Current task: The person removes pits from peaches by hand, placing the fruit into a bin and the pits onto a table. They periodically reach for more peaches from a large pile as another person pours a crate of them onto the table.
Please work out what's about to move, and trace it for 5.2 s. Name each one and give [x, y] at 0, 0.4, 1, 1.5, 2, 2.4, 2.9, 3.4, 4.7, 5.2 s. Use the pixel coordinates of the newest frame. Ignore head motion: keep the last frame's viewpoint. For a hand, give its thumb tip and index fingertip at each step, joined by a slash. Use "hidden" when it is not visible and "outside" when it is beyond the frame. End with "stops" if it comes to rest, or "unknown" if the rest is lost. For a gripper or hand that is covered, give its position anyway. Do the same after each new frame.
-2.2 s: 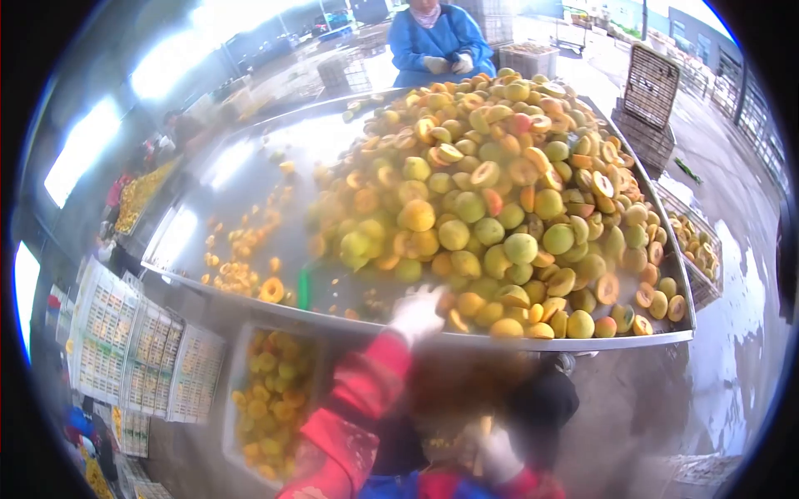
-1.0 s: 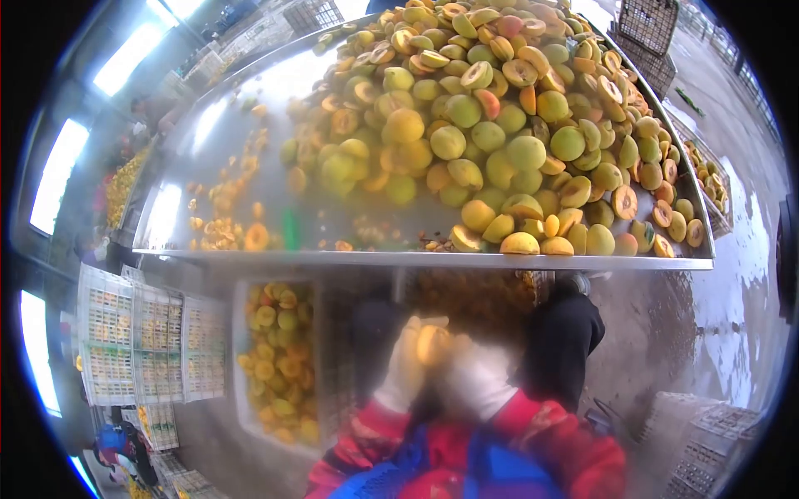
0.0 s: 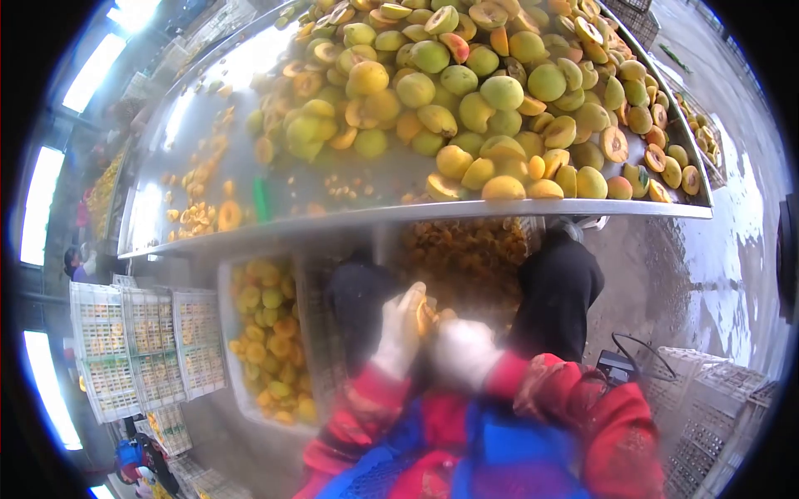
yellow peach half: [424, 317] [429, 305] [422, 310] [417, 314] [420, 317] [418, 318] [423, 316] [435, 320] [303, 330] hidden
small pitting knife: hidden hidden hidden hidden hidden hidden hidden [454, 366] [454, 304] [493, 309]
left hand: [416, 283]/[431, 299] [422, 280]/[430, 282] [396, 285]/[419, 277] [400, 296]/[426, 291] [400, 294]/[428, 293] [398, 291]/[422, 294] [412, 290]/[427, 296] [426, 298]/[439, 294] [284, 322]/[293, 303] [437, 194]/[415, 184]
right hand: [437, 342]/[443, 332] [433, 331]/[435, 321] [431, 331]/[430, 317] [427, 339]/[446, 332] [437, 340]/[444, 335] [437, 348]/[441, 340] [432, 355]/[435, 350] [425, 358]/[437, 366] [443, 327]/[445, 324] [476, 326]/[479, 331]

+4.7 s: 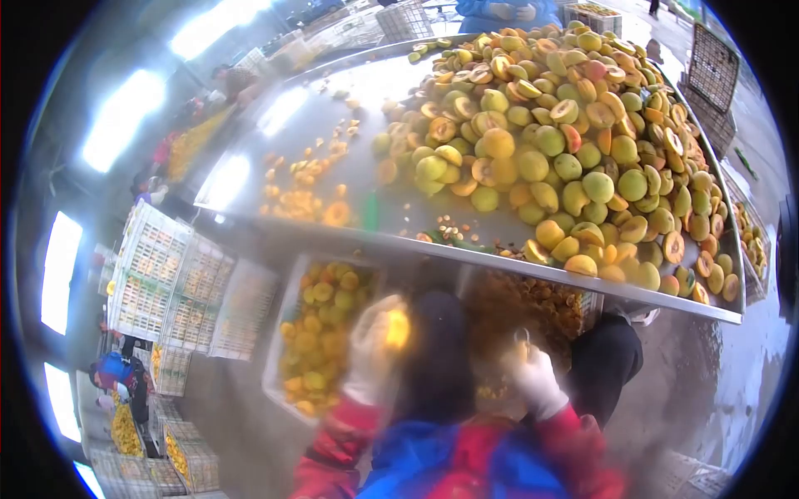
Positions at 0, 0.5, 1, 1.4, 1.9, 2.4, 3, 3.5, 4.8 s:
yellow peach half: [549, 233] [549, 233] [529, 258] [489, 322] [486, 327] [485, 332] [486, 336] [488, 332] [503, 347]
small pitting knife: [522, 346] [547, 360] [563, 316] [509, 334] [502, 328] hidden hidden hidden [511, 385]
left hand: [383, 316]/[394, 304] [536, 254]/[521, 242] [535, 254]/[527, 231] [476, 303]/[490, 302] [472, 307]/[496, 308] [471, 307]/[492, 317] [480, 309]/[496, 327] [476, 307]/[493, 319] [508, 327]/[514, 343]
right hand: [507, 361]/[509, 360] [531, 370]/[531, 375] [546, 326]/[547, 329] [498, 348]/[509, 347] [490, 345]/[500, 339] [489, 359]/[499, 358] [490, 366]/[496, 359] [490, 360]/[494, 354] [490, 377]/[496, 381]

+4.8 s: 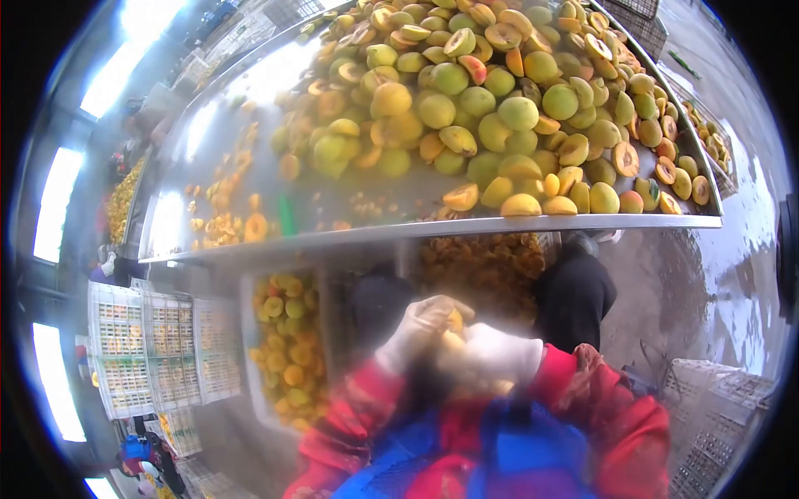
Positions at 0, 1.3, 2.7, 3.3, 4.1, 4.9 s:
yellow peach half: [461, 197] [489, 249] [429, 316] [435, 317] [428, 304] [437, 301]
small pitting knife: [472, 364] [511, 278] hidden hidden hidden hidden
left hand: [450, 301]/[466, 313] [490, 265]/[495, 220] [391, 290]/[431, 297] [411, 287]/[443, 304] [392, 272]/[434, 286] [413, 258]/[442, 286]
right hand: [445, 362]/[455, 364] [493, 289]/[488, 287] [449, 342]/[458, 336] [448, 350]/[455, 338] [447, 332]/[453, 318] [456, 327]/[464, 314]

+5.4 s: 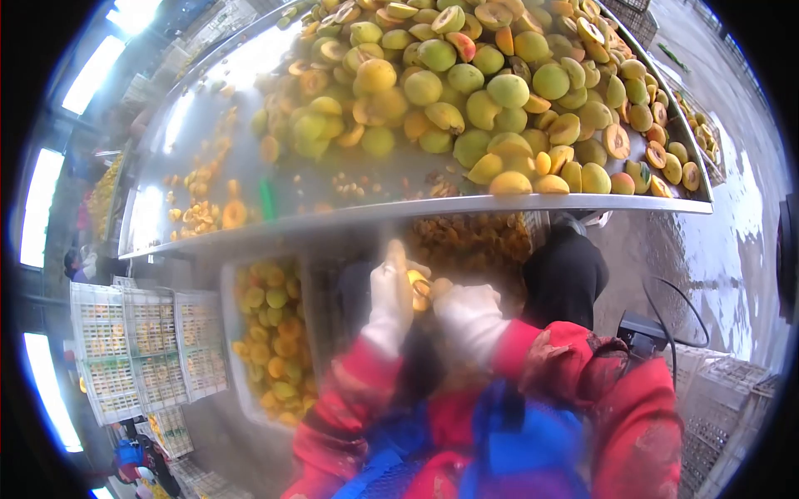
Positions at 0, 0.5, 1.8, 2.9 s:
yellow peach half: [417, 289] [426, 292] [450, 338] [459, 323]
left hand: [391, 240]/[426, 274] [407, 251]/[430, 276] [447, 314]/[466, 322] [445, 299]/[465, 308]
right hand: [441, 311]/[448, 300] [429, 329]/[431, 324] [454, 382]/[460, 385] [460, 369]/[465, 372]

